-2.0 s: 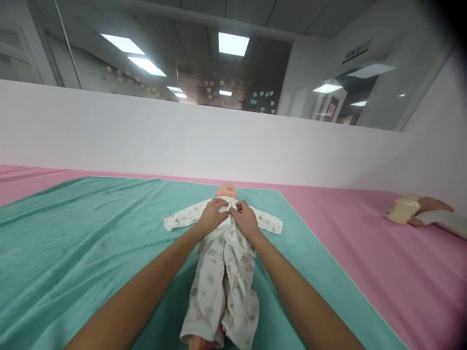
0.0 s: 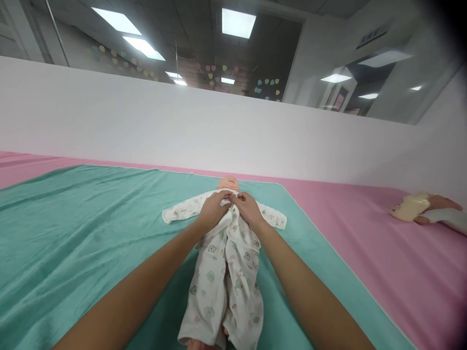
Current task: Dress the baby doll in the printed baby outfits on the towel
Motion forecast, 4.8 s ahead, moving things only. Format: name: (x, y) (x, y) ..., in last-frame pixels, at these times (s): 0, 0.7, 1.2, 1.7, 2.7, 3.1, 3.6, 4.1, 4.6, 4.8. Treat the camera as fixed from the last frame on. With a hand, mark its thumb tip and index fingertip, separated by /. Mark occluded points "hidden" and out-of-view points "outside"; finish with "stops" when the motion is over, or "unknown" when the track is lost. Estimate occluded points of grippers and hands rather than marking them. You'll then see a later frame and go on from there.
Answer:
right hand: (234, 199)/(235, 201) (236, 199)/(233, 201) (236, 201)/(231, 202) (235, 203)/(229, 201) (230, 209)/(227, 192) (232, 200)/(231, 197) (230, 200)/(233, 203) (232, 224)/(237, 218) (238, 220)/(242, 218) (240, 214)/(242, 212)

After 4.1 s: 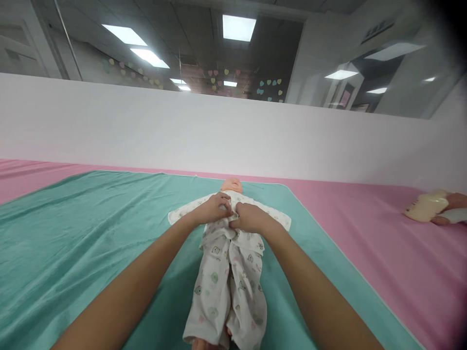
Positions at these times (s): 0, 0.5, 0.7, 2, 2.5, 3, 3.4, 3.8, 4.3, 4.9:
left hand: (232, 213)/(231, 215) (232, 218)/(231, 219) (233, 218)/(233, 218) (237, 207)/(234, 212) (238, 208)/(234, 211) (235, 212)/(231, 213) (234, 213)/(230, 214) (237, 212)/(231, 215) (237, 209)/(234, 210) (237, 206)/(235, 204)
right hand: (234, 225)/(239, 219) (240, 221)/(244, 219) (242, 216)/(245, 213) (239, 205)/(243, 211) (238, 209)/(239, 217) (238, 213)/(237, 218) (235, 216)/(237, 216) (232, 216)/(237, 217) (235, 212)/(238, 215) (237, 210)/(239, 215)

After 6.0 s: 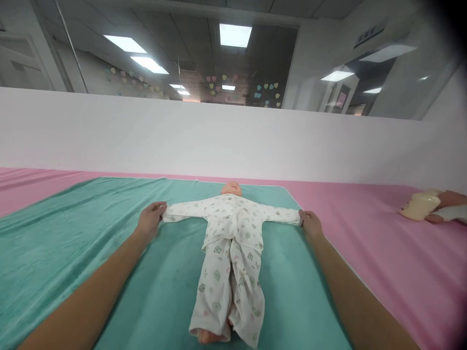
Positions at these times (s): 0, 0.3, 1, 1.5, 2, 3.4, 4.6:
left hand: (168, 206)/(168, 204) (177, 224)/(179, 218) (192, 315)/(203, 312) (215, 348)/(214, 317) (209, 333)/(221, 293) (225, 241)/(222, 223) (177, 219)/(175, 218)
right hand: (299, 210)/(299, 215) (288, 219)/(292, 217) (292, 325)/(270, 314) outside/(269, 341) (264, 340)/(250, 319) (243, 259)/(245, 229) (295, 220)/(296, 218)

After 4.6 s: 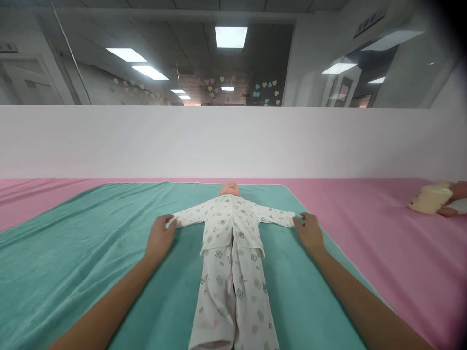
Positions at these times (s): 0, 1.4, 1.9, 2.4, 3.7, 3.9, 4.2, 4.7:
left hand: (175, 221)/(174, 221) (177, 217)/(177, 216) (172, 215)/(170, 205) (165, 222)/(167, 210) (202, 226)/(203, 215) (221, 246)/(226, 234) (222, 242)/(224, 242) (226, 245)/(228, 241)
right hand: (293, 218)/(295, 216) (285, 221)/(286, 216) (296, 215)/(295, 209) (300, 218)/(296, 211) (265, 226)/(265, 219) (244, 250)/(248, 243) (247, 245)/(245, 246) (244, 248)/(238, 247)

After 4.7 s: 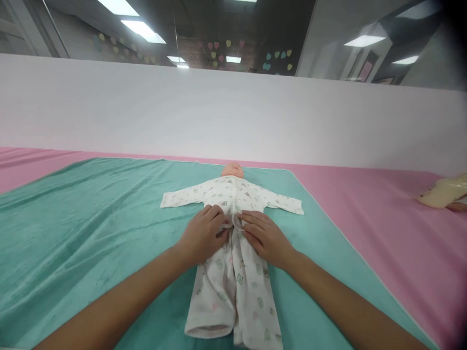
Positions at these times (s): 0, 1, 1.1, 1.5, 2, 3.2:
left hand: (227, 228)/(230, 224) (230, 279)/(231, 283) (232, 290)/(230, 295) (235, 325)/(231, 325) (227, 305)/(234, 308) (217, 314)/(221, 321)
right hand: (247, 233)/(241, 231) (234, 285)/(243, 282) (234, 294)/(247, 292) (236, 327)/(257, 308) (245, 302)/(242, 301) (265, 305)/(249, 311)

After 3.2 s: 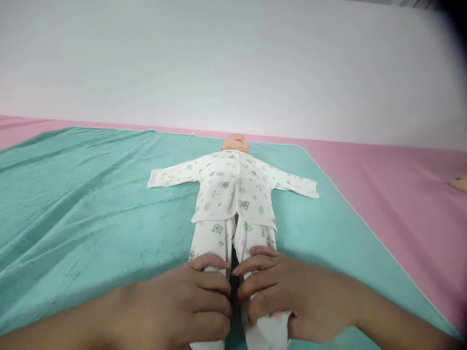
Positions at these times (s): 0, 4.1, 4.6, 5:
white baby garment with teal prints: hidden (360, 276) (352, 278) (382, 298)
right hand: (275, 322)/(254, 331) (448, 266)/(418, 238) (318, 215)/(318, 224) (319, 211)/(326, 214)

